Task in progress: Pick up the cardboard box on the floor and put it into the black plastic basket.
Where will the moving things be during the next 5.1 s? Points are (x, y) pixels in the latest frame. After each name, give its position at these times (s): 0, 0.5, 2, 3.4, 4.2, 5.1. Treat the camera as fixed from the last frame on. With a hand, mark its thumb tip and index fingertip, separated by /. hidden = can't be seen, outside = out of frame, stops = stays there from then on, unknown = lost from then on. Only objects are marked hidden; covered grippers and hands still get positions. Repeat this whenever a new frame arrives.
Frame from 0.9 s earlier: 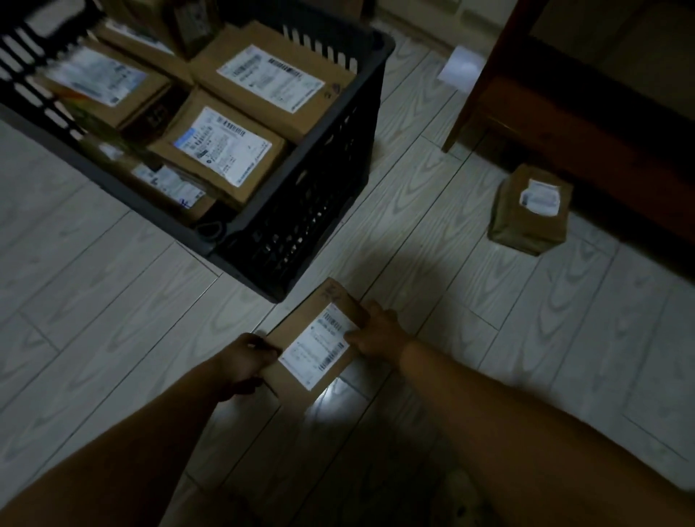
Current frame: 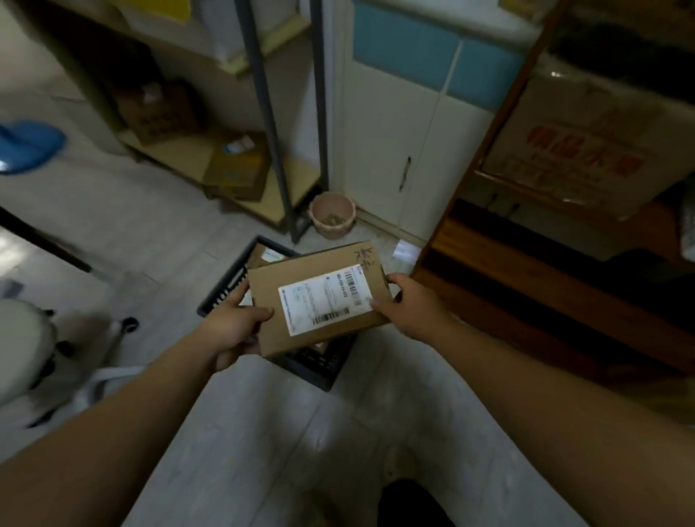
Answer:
flat cardboard box with white label and handwriting: (320, 299) (285, 188) (320, 299) (330, 297) stops
left hand: (270, 310)/(260, 277) (239, 210)/(219, 181) (298, 302)/(308, 294) (342, 251)/(365, 216) (510, 268)/(504, 235) (456, 316)/(446, 301)
right hand: (370, 296)/(381, 275) (320, 208)/(326, 172) (326, 319)/(337, 310) (423, 321)/(476, 317) (607, 332)/(633, 320) (484, 325)/(487, 320)

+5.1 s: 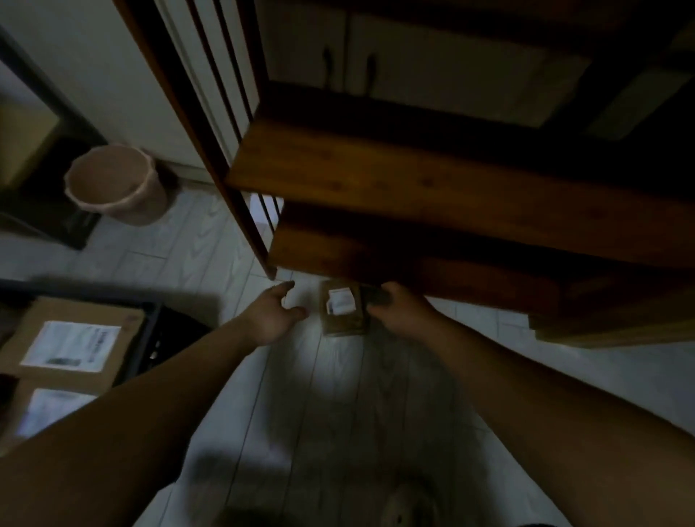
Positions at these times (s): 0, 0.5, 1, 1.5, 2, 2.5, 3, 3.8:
small taped cardboard box with white label: (341, 306) (340, 306) (317, 320) outside hidden hidden hidden outside
left hand: (308, 307)/(291, 278) (329, 322)/(314, 307) (298, 345)/(294, 313) unknown
right hand: (366, 305)/(374, 290) (344, 315)/(357, 304) (331, 342)/(336, 320) unknown

